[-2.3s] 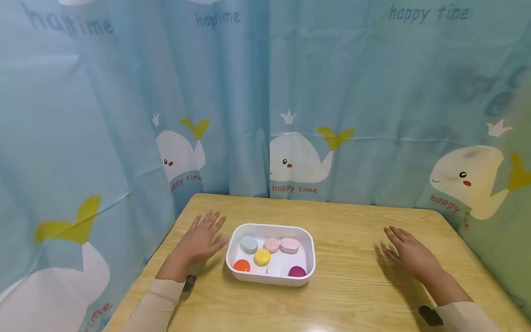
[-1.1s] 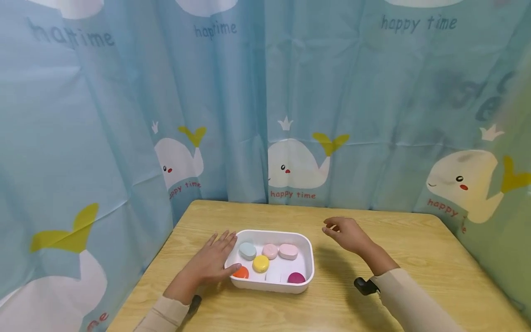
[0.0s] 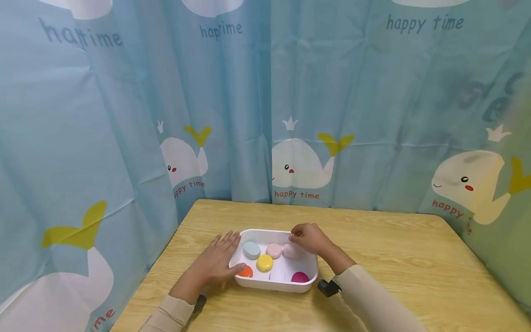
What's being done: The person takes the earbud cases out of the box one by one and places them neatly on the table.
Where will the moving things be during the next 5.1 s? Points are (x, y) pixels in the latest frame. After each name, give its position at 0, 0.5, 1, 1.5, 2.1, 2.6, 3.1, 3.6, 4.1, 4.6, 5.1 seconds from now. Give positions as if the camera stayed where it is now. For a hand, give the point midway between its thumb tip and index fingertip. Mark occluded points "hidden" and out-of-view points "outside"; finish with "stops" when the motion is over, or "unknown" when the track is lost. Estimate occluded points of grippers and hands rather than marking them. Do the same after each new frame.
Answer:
pink oblong earbud case: (291, 251) (291, 251) (285, 256) (285, 257) (284, 253) (287, 247) (299, 245) (313, 245) (328, 246) (336, 249) (339, 252)
right hand: (290, 237) (288, 243) (286, 255) (284, 255) (281, 251) (283, 244) (293, 243) (307, 241) (324, 243) (333, 245) (336, 248)

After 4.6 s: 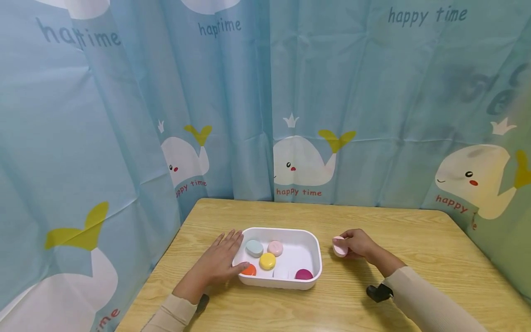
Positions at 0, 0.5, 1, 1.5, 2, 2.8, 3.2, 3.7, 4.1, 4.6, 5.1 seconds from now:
right hand: (336, 243) (338, 246) (338, 246) (338, 246) (337, 237) (305, 222) (294, 229) (286, 238) (281, 243) (276, 246) (272, 248)

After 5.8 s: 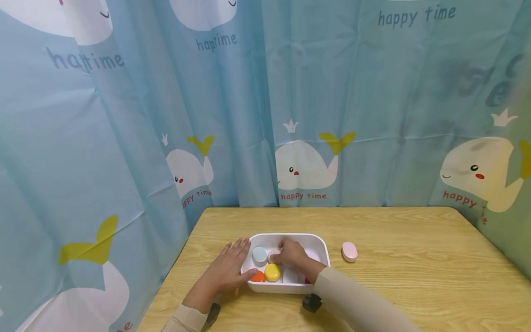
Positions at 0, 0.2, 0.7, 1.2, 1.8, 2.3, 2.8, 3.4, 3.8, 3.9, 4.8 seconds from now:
pink rounded earbud case: (274, 255) (275, 255) (277, 257) (283, 253) (296, 250) (309, 249) (332, 242) (355, 246) (363, 249) (365, 250) (372, 254)
right hand: (274, 256) (275, 255) (275, 255) (280, 253) (294, 250) (307, 248) (331, 241) (354, 244) (363, 248) (365, 249) (372, 251)

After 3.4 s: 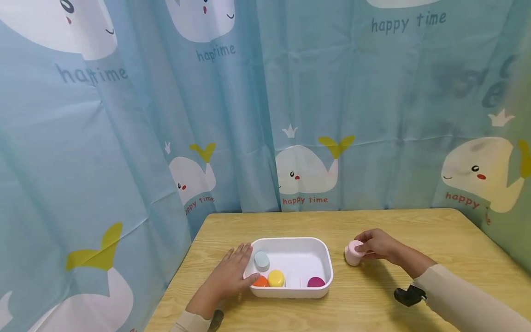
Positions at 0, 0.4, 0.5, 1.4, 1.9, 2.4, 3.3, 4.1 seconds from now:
pink rounded earbud case: (357, 248) (365, 252) (366, 253) (374, 256) stops
right hand: (356, 247) (365, 251) (366, 251) (375, 254) (375, 257) (372, 248) (317, 236) (284, 254)

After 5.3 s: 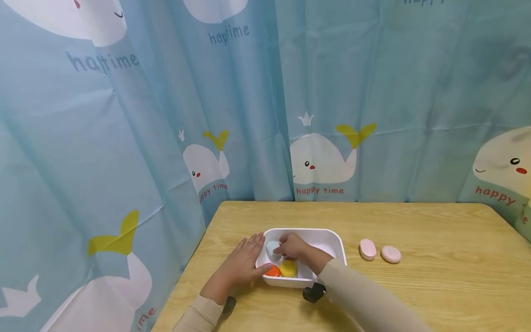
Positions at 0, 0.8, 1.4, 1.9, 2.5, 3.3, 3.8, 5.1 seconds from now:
light blue earbud case: (273, 250) (270, 253) (276, 252) (290, 252) (299, 249) (319, 248) (330, 246) (384, 244)
right hand: (275, 248) (270, 252) (276, 250) (288, 252) (299, 248) (319, 246) (330, 244) (385, 242)

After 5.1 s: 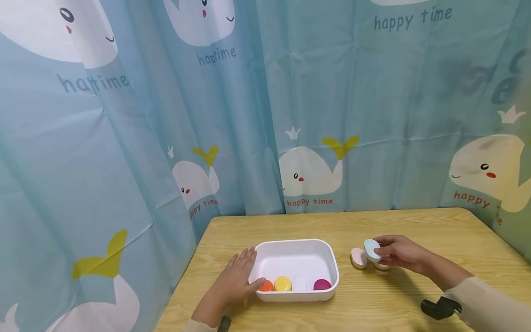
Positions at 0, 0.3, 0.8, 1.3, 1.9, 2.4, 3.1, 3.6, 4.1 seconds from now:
light blue earbud case: (373, 250) (382, 252) (392, 253) (402, 256) stops
right hand: (373, 248) (385, 250) (395, 252) (405, 255) (405, 255) (406, 256) (390, 236) (362, 229) (334, 237)

